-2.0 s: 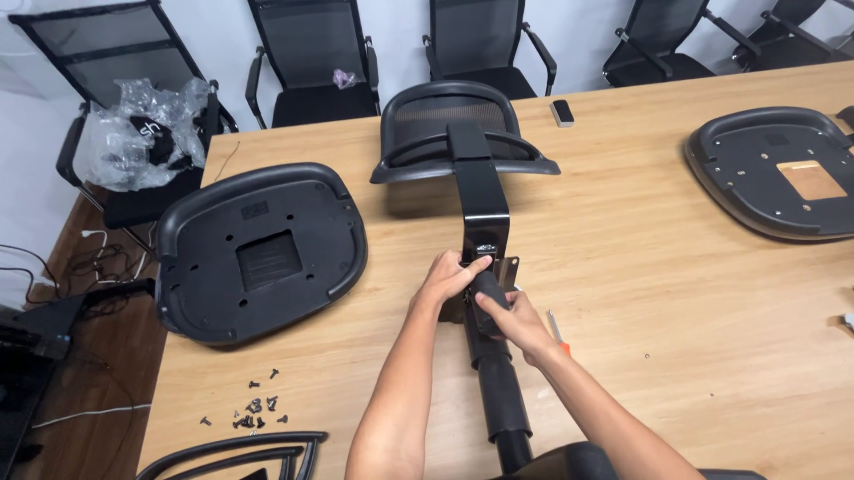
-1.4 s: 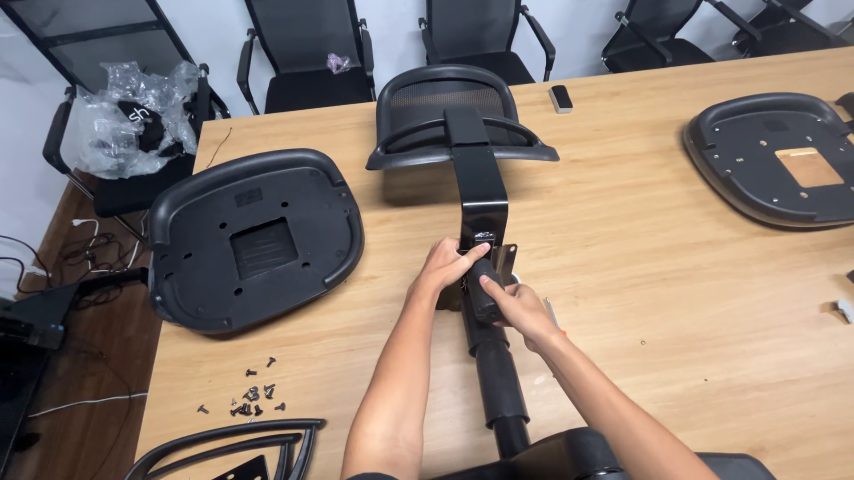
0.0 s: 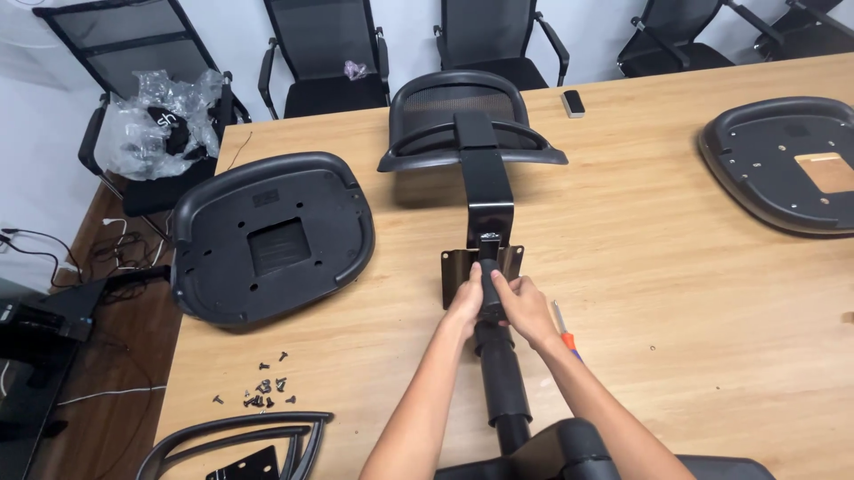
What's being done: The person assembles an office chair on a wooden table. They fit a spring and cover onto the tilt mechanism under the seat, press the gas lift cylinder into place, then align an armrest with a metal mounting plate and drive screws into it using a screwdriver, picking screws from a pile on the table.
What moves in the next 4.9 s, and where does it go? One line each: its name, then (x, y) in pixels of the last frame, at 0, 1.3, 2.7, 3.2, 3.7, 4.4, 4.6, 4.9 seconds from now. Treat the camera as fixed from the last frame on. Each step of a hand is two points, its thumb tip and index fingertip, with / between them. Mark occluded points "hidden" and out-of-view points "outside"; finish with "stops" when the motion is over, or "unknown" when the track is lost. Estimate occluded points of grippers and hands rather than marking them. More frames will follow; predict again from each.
right hand: (494, 272)/(505, 294) (508, 275)/(513, 291) (492, 275)/(503, 287) (511, 270)/(499, 282) (514, 274)/(490, 274) (518, 275)/(492, 275) (518, 271)/(503, 279) (495, 275)/(507, 282)

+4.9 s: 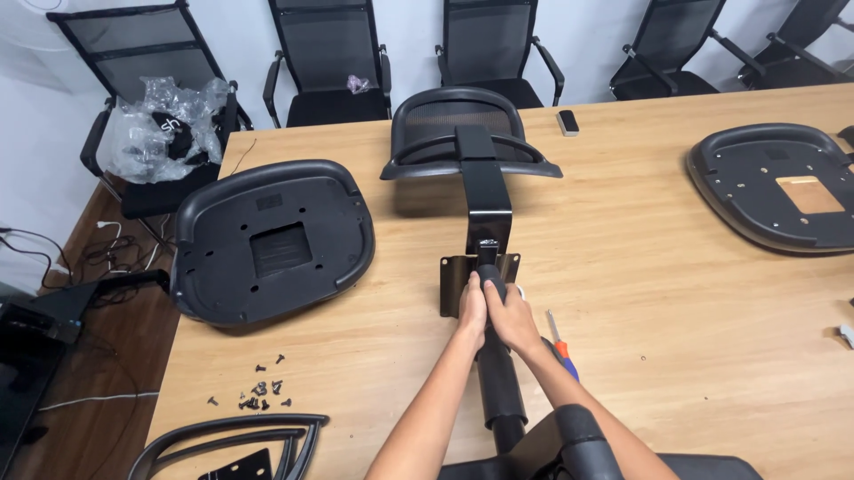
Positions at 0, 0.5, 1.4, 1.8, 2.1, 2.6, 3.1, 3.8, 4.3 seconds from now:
right hand: (489, 283)/(501, 290) (486, 284)/(490, 298) (494, 287)/(496, 297) (488, 280)/(489, 289) (493, 277)/(479, 287) (489, 273)/(485, 291) (494, 273)/(497, 284) (495, 272)/(484, 283) (502, 270)/(477, 274)

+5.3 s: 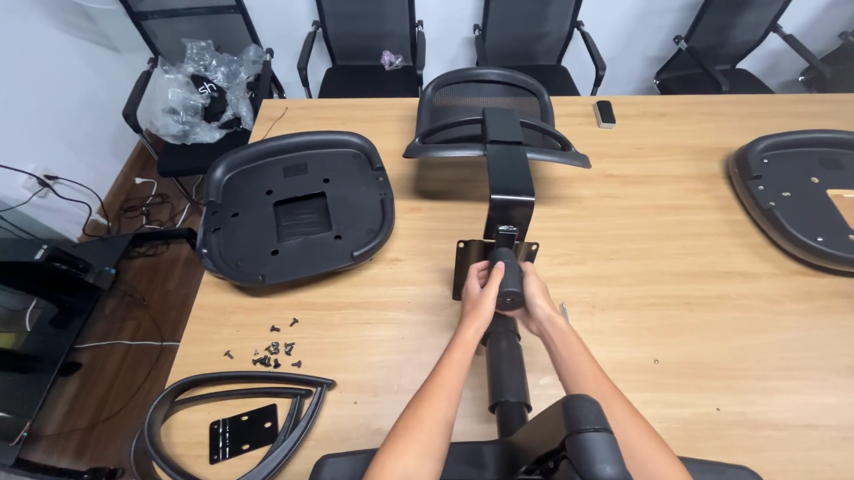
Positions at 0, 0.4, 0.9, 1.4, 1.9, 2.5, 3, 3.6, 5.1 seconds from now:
left hand: (498, 265)/(490, 261) (493, 272)/(496, 259) (494, 272)/(500, 256) (495, 270)/(501, 256) (485, 268)/(501, 272) (482, 268)/(511, 283) (488, 270)/(506, 279) (492, 264)/(507, 278) (504, 254)/(516, 280)
right hand: (524, 263)/(502, 271) (509, 263)/(492, 272) (505, 262)/(496, 281) (520, 266)/(494, 264) (516, 263)/(495, 266) (497, 277)/(491, 290) (500, 274)/(498, 297) (509, 267)/(499, 293) (510, 275)/(500, 295)

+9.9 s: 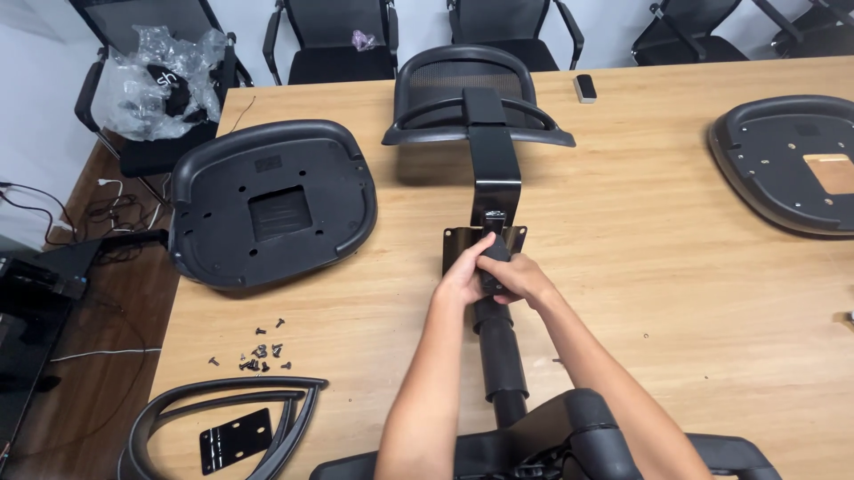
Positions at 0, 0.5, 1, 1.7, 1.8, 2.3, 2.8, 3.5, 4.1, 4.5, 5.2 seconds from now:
left hand: (493, 233)/(505, 250) (491, 233)/(489, 263) (490, 235)/(503, 254) (491, 235)/(503, 252) (490, 234)/(502, 252) (491, 235)/(498, 260) (492, 234)/(503, 251) (492, 233)/(505, 252) (488, 231)/(494, 254) (495, 231)/(498, 250) (494, 229)/(502, 255)
right hand: (479, 257)/(491, 277) (505, 249)/(480, 268) (477, 265)/(482, 279) (472, 263)/(483, 277) (475, 263)/(483, 278) (486, 257)/(480, 274) (473, 276)/(509, 265) (480, 263)/(488, 281) (486, 254)/(477, 266) (478, 259)/(481, 271) (495, 250)/(485, 258)

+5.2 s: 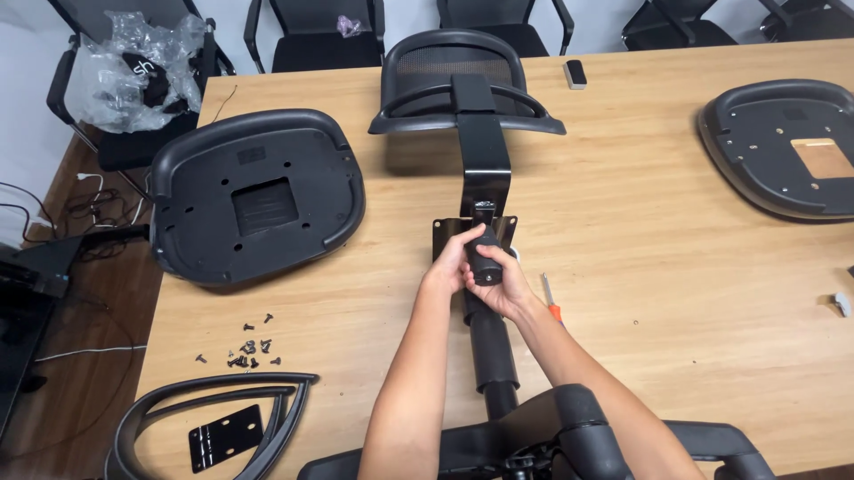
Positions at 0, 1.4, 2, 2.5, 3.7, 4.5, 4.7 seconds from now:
black cylindrical spring cover knob: (486, 260) (482, 257) (482, 268) (485, 272) (502, 276) (491, 303) (485, 316)
partly assembled office chair with backrest and wheeled base: (486, 321) (486, 321) (480, 329) (483, 338) (487, 333) (488, 427) (508, 419)
left hand: (481, 224)/(489, 249) (465, 240)/(467, 240) (495, 283)/(476, 245) (495, 285)/(480, 245) (519, 258)/(503, 233) (525, 263)/(546, 242) (551, 376)/(561, 298)
right hand: (482, 245)/(472, 253) (496, 235)/(477, 248) (484, 244)/(467, 250) (484, 244)/(472, 249) (489, 244)/(477, 249) (636, 327)/(551, 289) (536, 378)/(532, 322)

